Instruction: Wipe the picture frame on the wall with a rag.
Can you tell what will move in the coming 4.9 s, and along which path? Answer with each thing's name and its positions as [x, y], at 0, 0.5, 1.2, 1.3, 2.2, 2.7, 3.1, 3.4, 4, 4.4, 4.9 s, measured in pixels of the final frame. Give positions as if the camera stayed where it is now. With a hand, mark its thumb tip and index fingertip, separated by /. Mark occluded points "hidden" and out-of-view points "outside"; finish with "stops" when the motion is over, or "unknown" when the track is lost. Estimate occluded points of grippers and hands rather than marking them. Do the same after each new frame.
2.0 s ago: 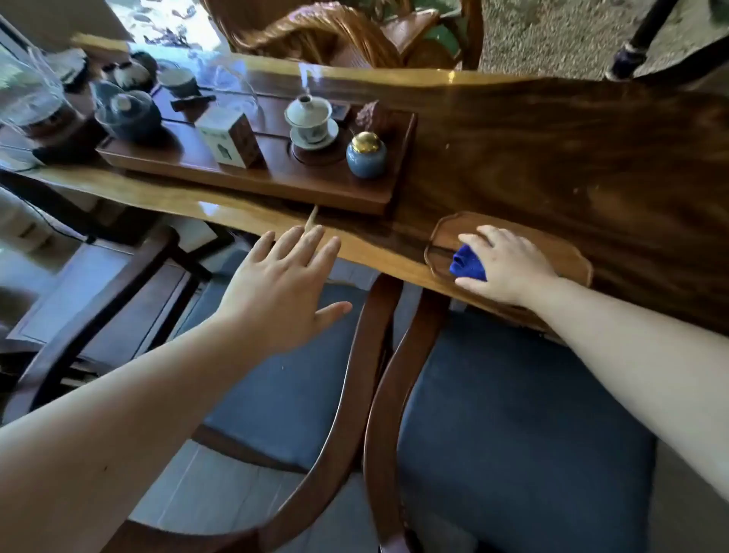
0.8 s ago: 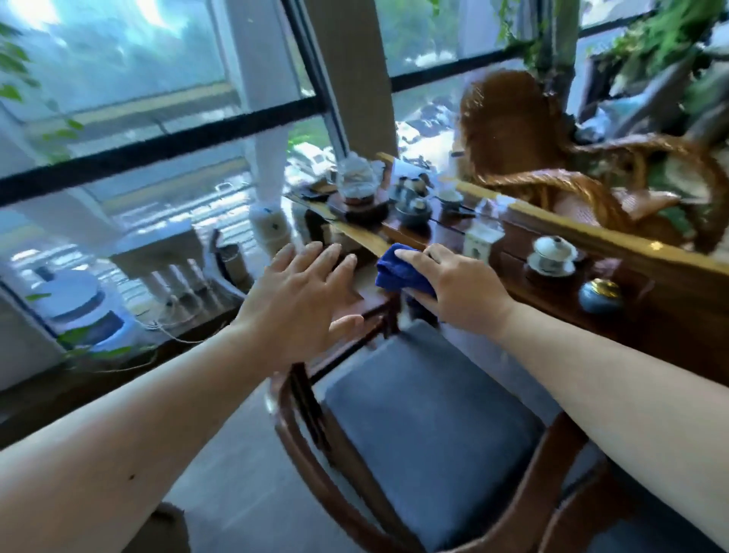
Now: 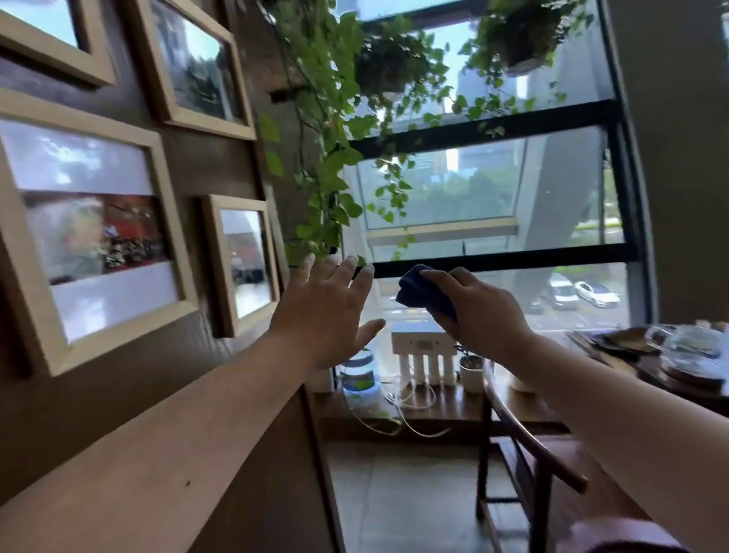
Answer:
blue rag: [421, 291] [309, 236] [260, 230] [263, 231] [267, 264] [257, 287] [258, 304] [258, 280] [230, 90] [167, 20] [221, 63]
left hand: [384, 318]/[367, 261] [278, 237]/[249, 184] [232, 259]/[221, 193] [231, 259]/[221, 193] [228, 259]/[222, 191] [227, 260]/[227, 199] [227, 260]/[228, 200] [233, 257]/[231, 196] [212, 117]/[179, 45] [194, 101]/outside [193, 106]/[148, 3]
right hand: [429, 306]/[425, 270] [313, 249]/[309, 224] [264, 248]/[259, 226] [267, 248]/[263, 227] [276, 279]/[267, 262] [272, 301]/[255, 286] [267, 315]/[251, 299] [272, 293]/[254, 274] [236, 113]/[231, 79] [180, 52]/[168, 1] [229, 81]/[223, 50]

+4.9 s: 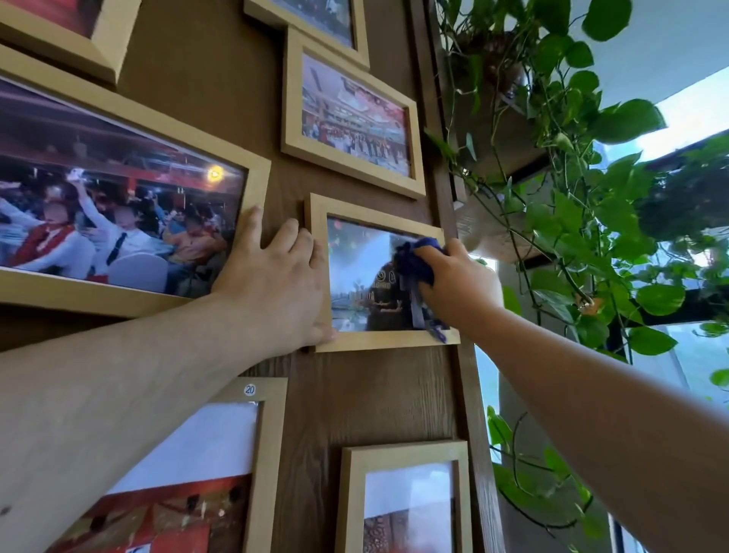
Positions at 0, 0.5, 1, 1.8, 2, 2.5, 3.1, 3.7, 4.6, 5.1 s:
blue rag: [415, 262] [441, 304] [363, 313] [343, 333] [245, 375] [37, 459] [153, 471] [134, 516] outside outside
left hand: [346, 328]/[319, 231] [344, 324]/[318, 230] [345, 326]/[318, 231] [251, 383]/[243, 265] [106, 455]/[129, 299] outside/[23, 371] outside/[39, 364] outside/[44, 359] outside/[56, 368] outside/[43, 372]
right hand: [421, 279]/[418, 248] [449, 317]/[438, 287] [376, 335]/[357, 298] [350, 366]/[343, 318] [252, 422]/[242, 355] [25, 518]/[44, 438] [142, 531]/[149, 452] outside/[127, 493] outside outside

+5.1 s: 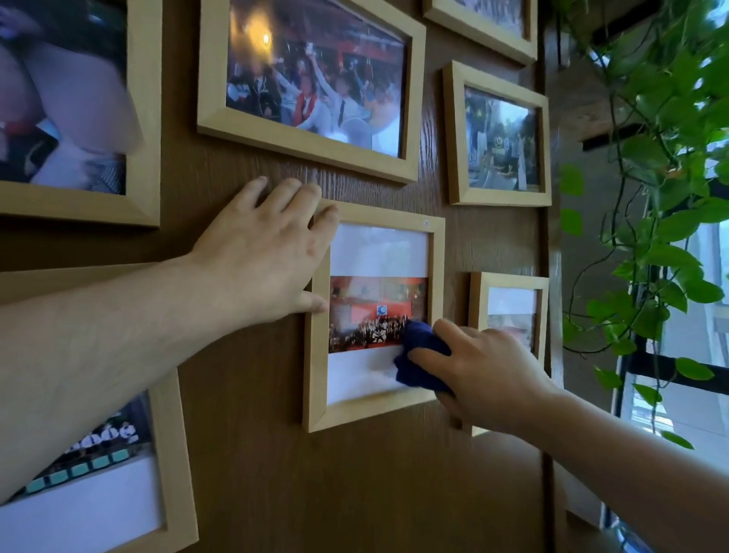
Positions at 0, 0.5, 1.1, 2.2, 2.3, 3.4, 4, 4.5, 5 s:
blue rag: [420, 356] [354, 121] [270, 10] [346, 72] [383, 92] [391, 141] [493, 167] outside hidden
left hand: [330, 304]/[332, 200] [293, 160]/[278, 66] [267, 115]/outside [271, 123]/outside [272, 122]/outside [264, 131]/[208, 30] [425, 229]/[421, 141] outside/[722, 300] outside
right hand: [432, 384]/[417, 354] [364, 159]/[351, 100] [288, 41]/outside [357, 100]/[343, 56] [395, 120]/[383, 77] [401, 155]/[383, 139] [520, 201]/[496, 163] outside unknown

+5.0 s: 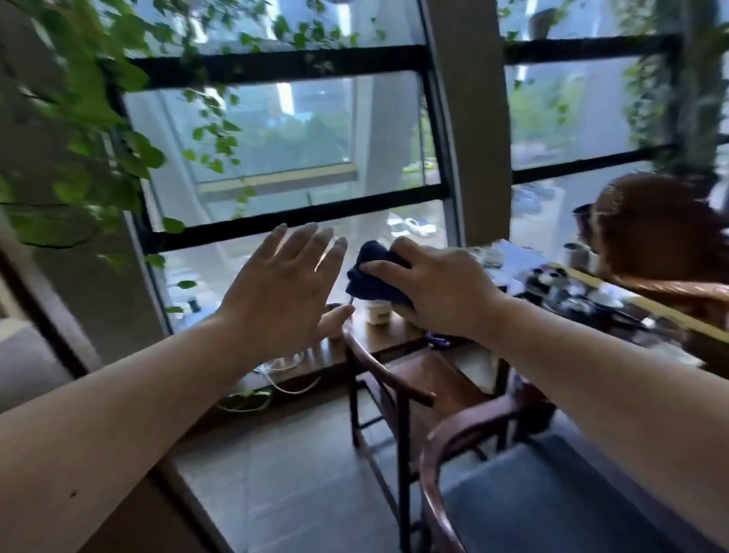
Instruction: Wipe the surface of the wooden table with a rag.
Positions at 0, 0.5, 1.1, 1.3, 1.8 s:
blue rag: [375, 275] [719, 460] outside outside outside
left hand: [350, 306]/[332, 240] [664, 471]/[629, 385] outside outside outside
right hand: [396, 303]/[374, 268] [713, 491]/[700, 421] outside outside outside

